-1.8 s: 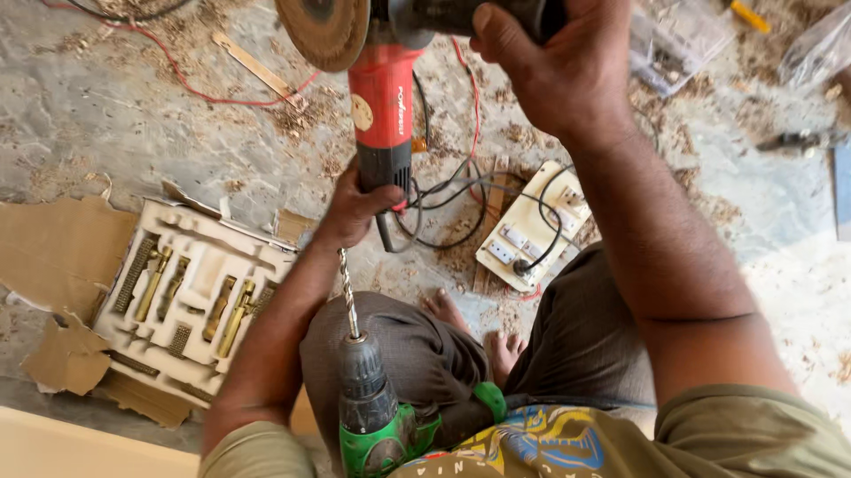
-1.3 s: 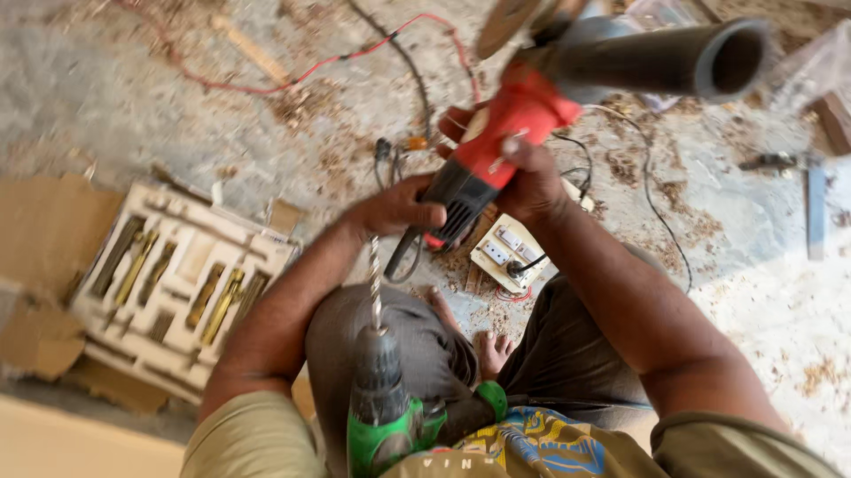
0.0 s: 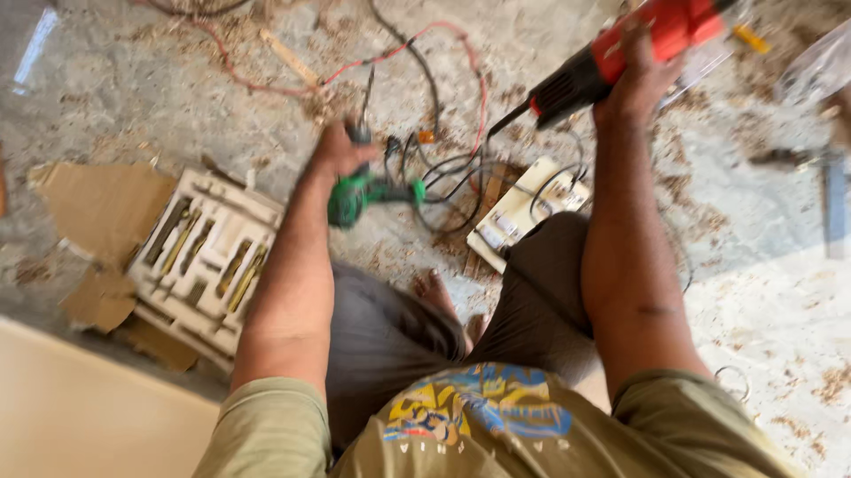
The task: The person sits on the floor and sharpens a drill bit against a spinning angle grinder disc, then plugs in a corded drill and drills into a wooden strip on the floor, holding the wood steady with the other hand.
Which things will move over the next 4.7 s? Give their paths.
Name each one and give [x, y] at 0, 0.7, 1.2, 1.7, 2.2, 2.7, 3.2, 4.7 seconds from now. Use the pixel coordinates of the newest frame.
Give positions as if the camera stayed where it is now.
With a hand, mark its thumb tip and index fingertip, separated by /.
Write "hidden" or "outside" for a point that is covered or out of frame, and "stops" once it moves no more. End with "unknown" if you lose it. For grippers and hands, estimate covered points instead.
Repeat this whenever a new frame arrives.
green corded drill: [354, 194] [403, 209] [403, 209] [403, 209] [391, 193] [138, 129] [148, 169] [202, 170]
red angle grinder: [636, 46] [586, 60] [535, 82] [541, 98] [550, 91] [468, 108] [463, 140] [471, 141]
left hand: [379, 151]/[371, 133] [388, 130]/[362, 126] [488, 168]/[497, 130] [421, 151]/[402, 132] [394, 172]/[381, 158] [303, 74]/[285, 57] [312, 103]/[294, 86] [319, 111]/[304, 93]
right hand: [627, 29]/[654, 14] [602, 43]/[573, 36] [561, 57]/[544, 49] [548, 68]/[571, 55] [535, 82]/[554, 65] [447, 149]/[462, 99] [444, 178]/[453, 138] [452, 171]/[464, 120]

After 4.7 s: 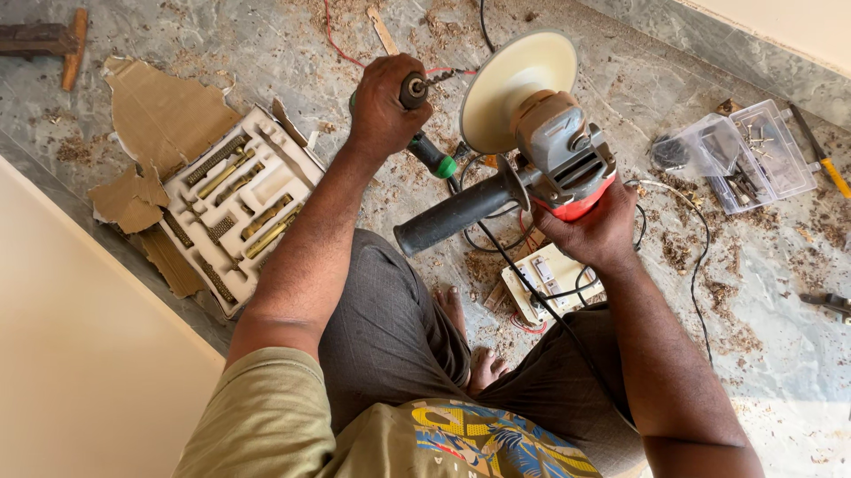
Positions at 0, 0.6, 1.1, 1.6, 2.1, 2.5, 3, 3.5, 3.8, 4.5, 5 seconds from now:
green corded drill: [414, 126] [420, 127] [412, 125] [408, 126] [416, 130] [419, 130] [427, 133] [428, 164] [404, 187] [397, 173] [386, 172]
red angle grinder: [565, 183] [545, 185] [542, 184] [574, 178] [547, 188] [548, 188] [589, 175] [644, 137] [648, 130] [574, 182] [566, 177]
left hand: [421, 103]/[417, 81] [420, 104]/[416, 84] [417, 106]/[413, 85] [418, 107]/[414, 84] [417, 110]/[414, 88] [419, 110]/[417, 89] [423, 112]/[419, 93] [430, 108]/[416, 88] [445, 122]/[426, 106] [415, 109]/[404, 94] [416, 115]/[405, 100]
right hand: [535, 205]/[564, 161] [518, 209]/[555, 158] [515, 209]/[547, 158] [541, 204]/[562, 159] [523, 216]/[557, 158] [523, 216]/[558, 157] [550, 205]/[572, 157] [618, 143]/[642, 120] [622, 144]/[645, 120] [540, 213]/[558, 170] [538, 210]/[555, 169]

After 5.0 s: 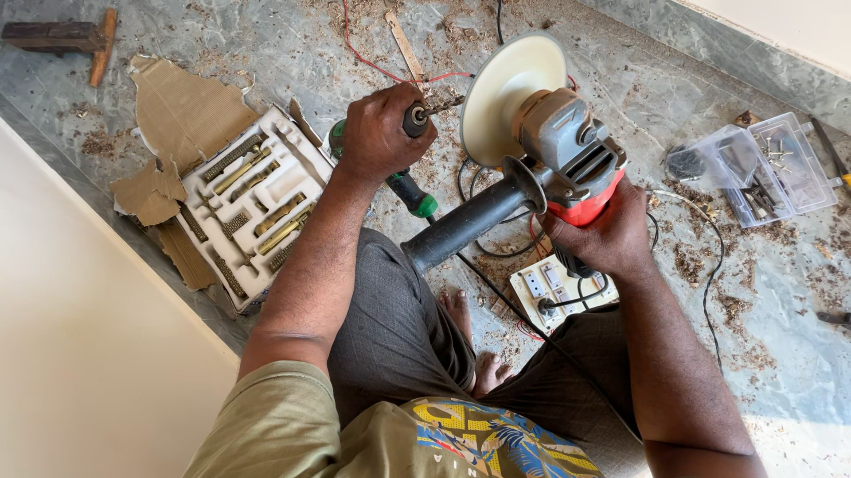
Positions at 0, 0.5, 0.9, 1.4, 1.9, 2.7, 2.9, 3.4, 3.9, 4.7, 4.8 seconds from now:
green corded drill: [398, 169] [397, 168] [399, 170] [404, 172] [410, 168] [464, 137] [471, 142] [461, 115] [390, 165] [387, 173] [388, 173]
red angle grinder: [576, 183] [576, 181] [606, 177] [586, 188] [621, 176] [719, 145] [729, 148] [720, 157] [673, 226] [596, 240] [591, 241]
left hand: [428, 118]/[418, 103] [428, 118]/[417, 104] [429, 122]/[421, 107] [434, 121]/[425, 105] [431, 120]/[420, 105] [434, 61]/[431, 64] [432, 53]/[440, 67] [488, 70]/[478, 61] [461, 168]/[451, 151] [455, 182]/[447, 168] [454, 182]/[448, 167]
right hand: [546, 215]/[565, 175] [543, 215]/[568, 171] [563, 212]/[584, 166] [553, 219]/[574, 174] [580, 208]/[605, 161] [716, 139]/[735, 120] [730, 139]/[741, 126] [705, 164]/[722, 132] [604, 261]/[640, 210] [562, 280]/[574, 214] [558, 282]/[569, 216]

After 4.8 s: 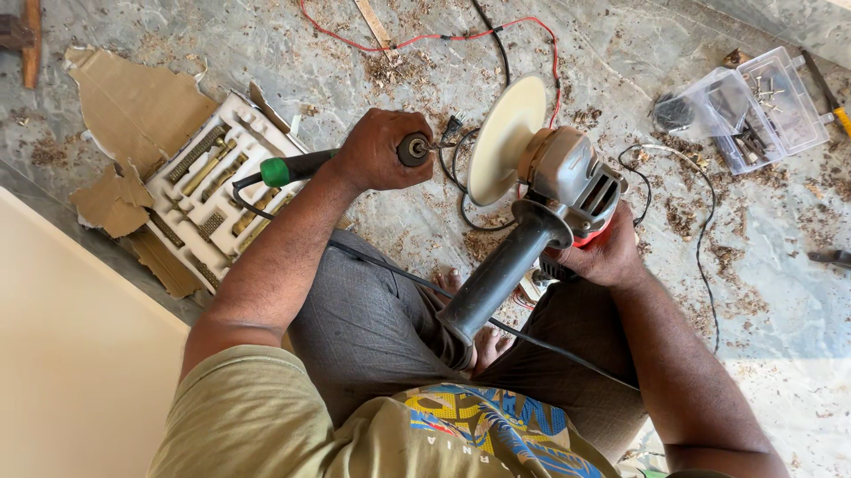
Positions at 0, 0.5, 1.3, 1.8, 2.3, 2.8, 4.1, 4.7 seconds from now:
red angle grinder: [580, 210] [560, 212] [552, 209] [567, 198] [549, 206] [548, 203] [557, 205] [555, 199]
right hand: [548, 256]/[555, 184] [534, 250]/[539, 200] [525, 248]/[533, 200] [538, 240]/[546, 188] [526, 248]/[535, 197] [525, 248]/[534, 196] [531, 246]/[544, 196] [531, 242]/[542, 194]

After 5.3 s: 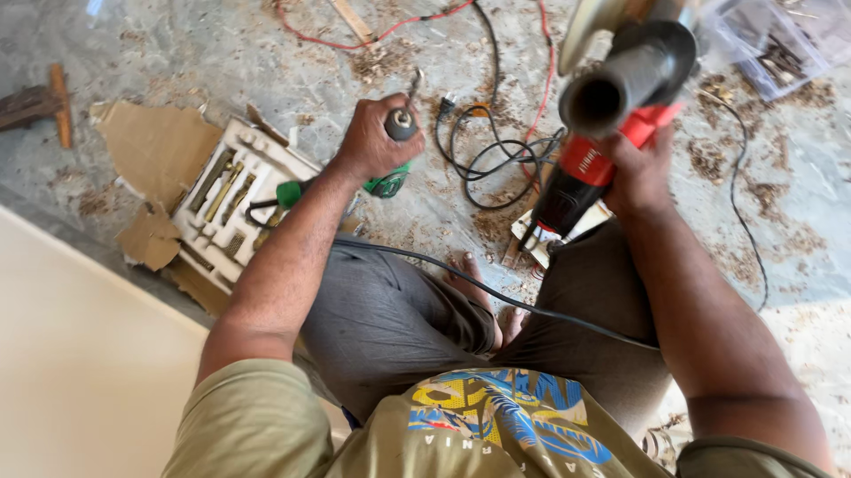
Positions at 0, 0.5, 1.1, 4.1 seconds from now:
green corded drill: [383, 170] [391, 201] [400, 229] [400, 229]
red angle grinder: [614, 126] [665, 107] [677, 96] [398, 155]
left hand: [419, 135]/[409, 128] [417, 175]/[400, 169] [528, 142]/[537, 116] [371, 132]/[352, 144]
right hand: [597, 134]/[612, 95] [674, 92]/[624, 93] [713, 78]/[651, 79] [629, 305]/[623, 290]

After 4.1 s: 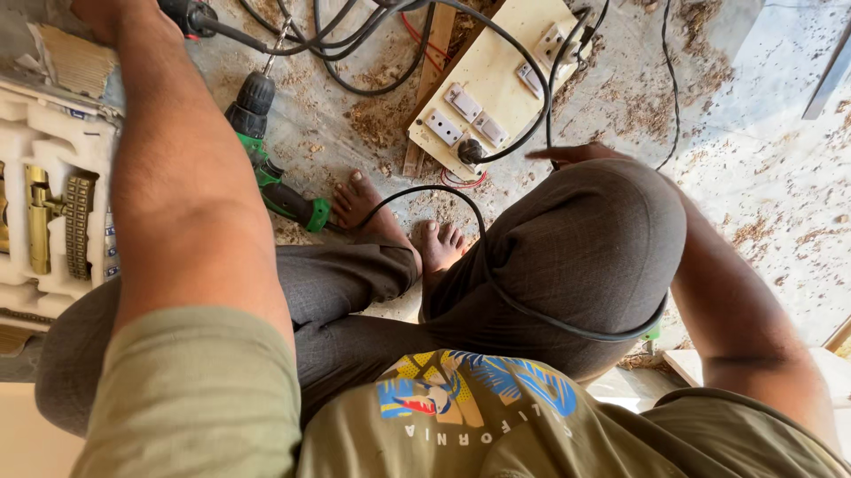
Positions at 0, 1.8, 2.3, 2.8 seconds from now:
red angle grinder: [166, 11] outside stops
left hand: outside [546, 105]/[529, 120] [506, 179]/[493, 162] [160, 322]/[185, 287]

